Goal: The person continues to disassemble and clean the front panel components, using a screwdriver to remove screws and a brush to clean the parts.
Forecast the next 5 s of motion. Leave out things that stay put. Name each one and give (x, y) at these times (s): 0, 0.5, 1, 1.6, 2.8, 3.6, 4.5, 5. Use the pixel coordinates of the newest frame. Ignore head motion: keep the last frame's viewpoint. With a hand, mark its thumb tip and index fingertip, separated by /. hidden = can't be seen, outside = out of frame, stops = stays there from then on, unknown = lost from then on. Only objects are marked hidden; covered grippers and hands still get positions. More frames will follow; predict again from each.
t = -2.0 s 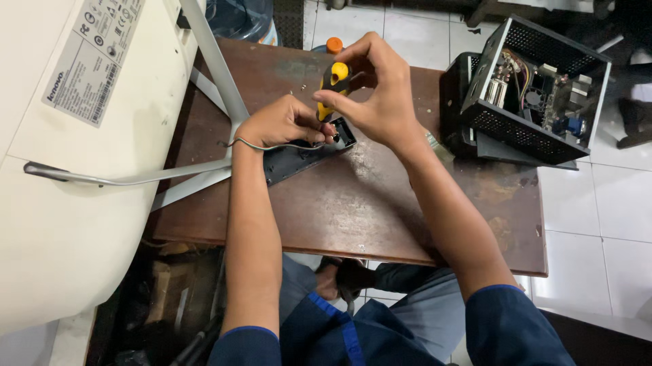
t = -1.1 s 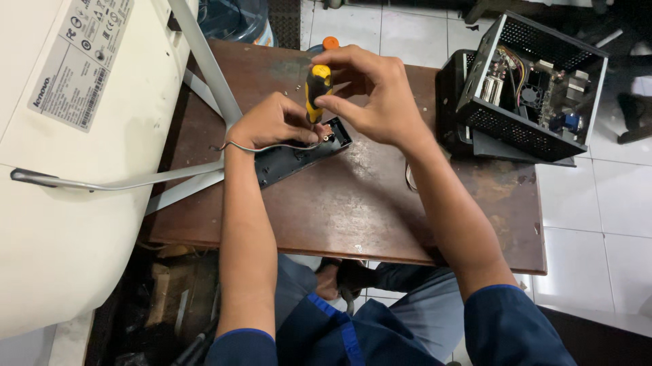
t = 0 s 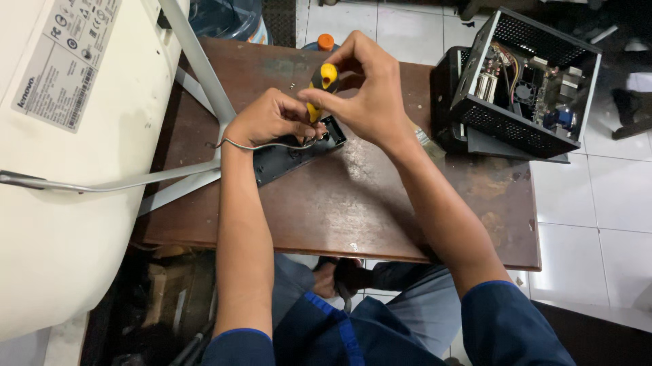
yellow and black screwdriver: (321, 89) (323, 89) (324, 91) (316, 100) (354, 98) (367, 103) stops
black plastic front panel: (291, 156) (291, 155) (293, 158) (288, 157) (332, 153) (331, 151) (329, 154) (335, 150)
left hand: (317, 134)/(313, 136) (312, 136)/(318, 132) (313, 141)/(315, 128) (300, 148)/(301, 113) (338, 139)/(350, 134) (352, 148)/(355, 138) stops
right hand: (296, 91)/(331, 73) (308, 103)/(318, 67) (303, 95)/(334, 76) (305, 104)/(297, 78) (351, 107)/(356, 80) (367, 116)/(360, 85) (353, 112)/(382, 90) (372, 105)/(353, 86)

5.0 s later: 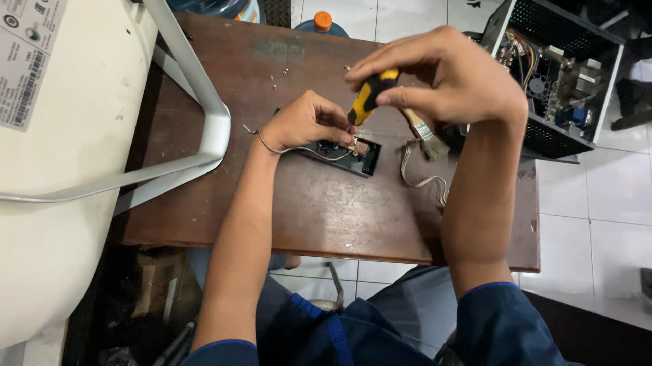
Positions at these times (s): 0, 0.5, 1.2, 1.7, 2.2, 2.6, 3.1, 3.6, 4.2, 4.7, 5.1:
yellow and black screwdriver: (369, 99) (365, 108) (365, 119) (345, 128) (408, 89) (477, 44) (532, 74) (527, 83) (413, 49) (428, 46) (448, 36)
black plastic front panel: (331, 149) (330, 150) (330, 146) (335, 155) (326, 156) (312, 164) stops
small green circuit board with ribbon cable: (410, 177) (410, 177) (410, 177) (410, 177) (410, 177) (410, 177) (410, 177) (415, 164) (351, 57) (370, 46) (391, 34)
left hand: (352, 142)/(354, 134) (351, 147)/(349, 140) (328, 164)/(354, 121) (330, 167)/(319, 134) (328, 172)/(333, 138) (292, 84)/(296, 77) (368, 114)/(374, 106) (414, 141)/(411, 136) (325, 69)/(317, 67) (348, 99)/(343, 89) (295, 179)/(311, 172)
right hand: (374, 104)/(354, 80) (363, 123)/(346, 88) (366, 140)/(353, 101) (332, 145)/(330, 117) (409, 88)/(413, 46) outside outside outside (376, 51)/(373, 46) (383, 42)/(382, 43) (407, 32)/(407, 32)

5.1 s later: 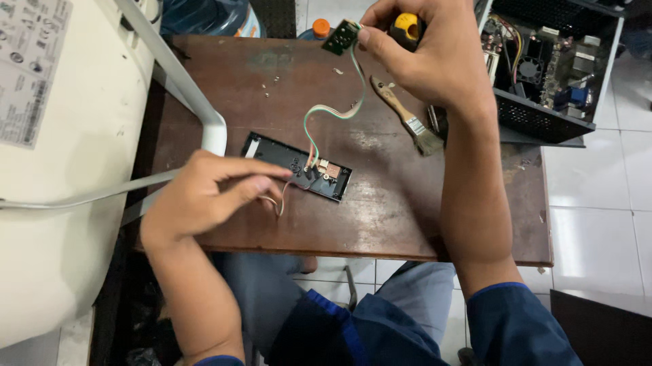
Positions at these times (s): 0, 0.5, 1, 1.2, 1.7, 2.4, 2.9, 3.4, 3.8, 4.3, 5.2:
yellow and black screwdriver: (406, 33) (370, 58) (344, 81) (361, 108) (366, 126) (345, 110) (357, 130) stops
black plastic front panel: (297, 166) (299, 163) (311, 140) (313, 145) (313, 148) (318, 150) (324, 160) stops
small green circuit board with ribbon cable: (340, 38) (326, 85) (315, 111) (320, 132) (311, 144) (310, 145) (318, 154) stops
left hand: (269, 183)/(289, 176) (282, 181)/(288, 149) (306, 150)/(305, 140) (306, 161)/(306, 140) (316, 160)/(304, 140) (312, 160)/(309, 139) (320, 170)/(322, 147) (314, 172)/(322, 151) (316, 171)/(327, 148) (316, 159)/(317, 147) (313, 172)/(317, 155)
right hand: (366, 34)/(366, 34) (342, 71)/(344, 79) (325, 96)/(329, 104) (328, 115)/(331, 119) (320, 135)/(324, 137) (329, 126)/(330, 120) (340, 140)/(341, 139) stops

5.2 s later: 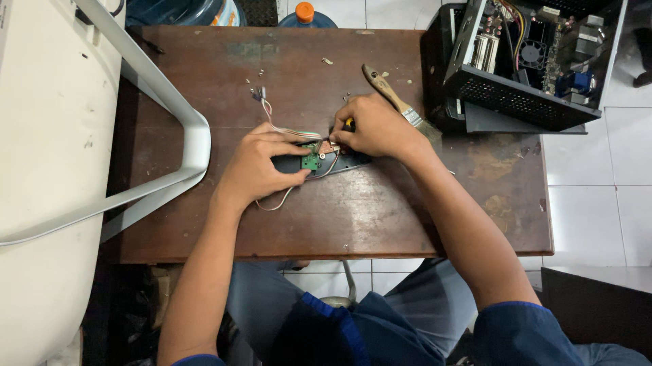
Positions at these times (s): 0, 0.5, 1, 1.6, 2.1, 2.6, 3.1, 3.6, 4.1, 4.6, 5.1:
yellow and black screwdriver: (350, 125) (350, 125) (394, 144) (395, 144) (349, 131) stops
left hand: (306, 173)/(309, 155) (309, 173)/(304, 159) (308, 176)/(306, 152) (308, 176)/(305, 158) (297, 175)/(295, 161) (292, 160)/(292, 158) (296, 159)/(301, 158) (303, 168)/(306, 165) (303, 178)/(309, 173) stops
right hand: (333, 137)/(336, 137) (332, 138)/(335, 137) (316, 159)/(333, 139) (317, 159)/(332, 139) (333, 147)/(333, 140) stops

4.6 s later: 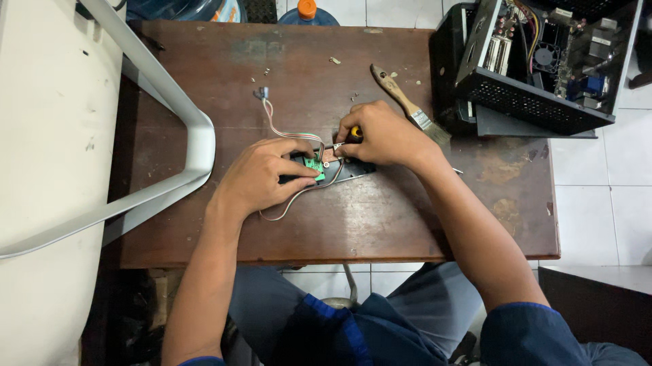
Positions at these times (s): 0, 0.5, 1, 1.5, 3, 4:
yellow and black screwdriver: (356, 133) (356, 133) (389, 128) (431, 100) (420, 78) (425, 88)
right hand: (340, 151)/(340, 144) (340, 152)/(341, 145) (361, 138)/(346, 112) (457, 55)/(449, 76) (408, 65)/(426, 64) (416, 69)/(440, 69)

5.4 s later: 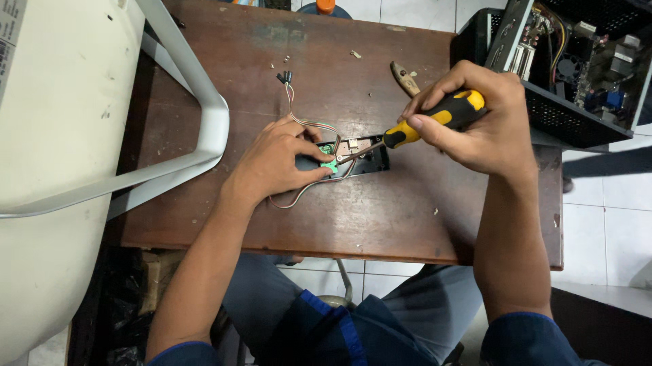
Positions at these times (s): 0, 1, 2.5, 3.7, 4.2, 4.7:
right hand: (406, 115)/(433, 110) (395, 125)/(421, 119) (394, 130)/(421, 121) (393, 134)/(420, 128) stops

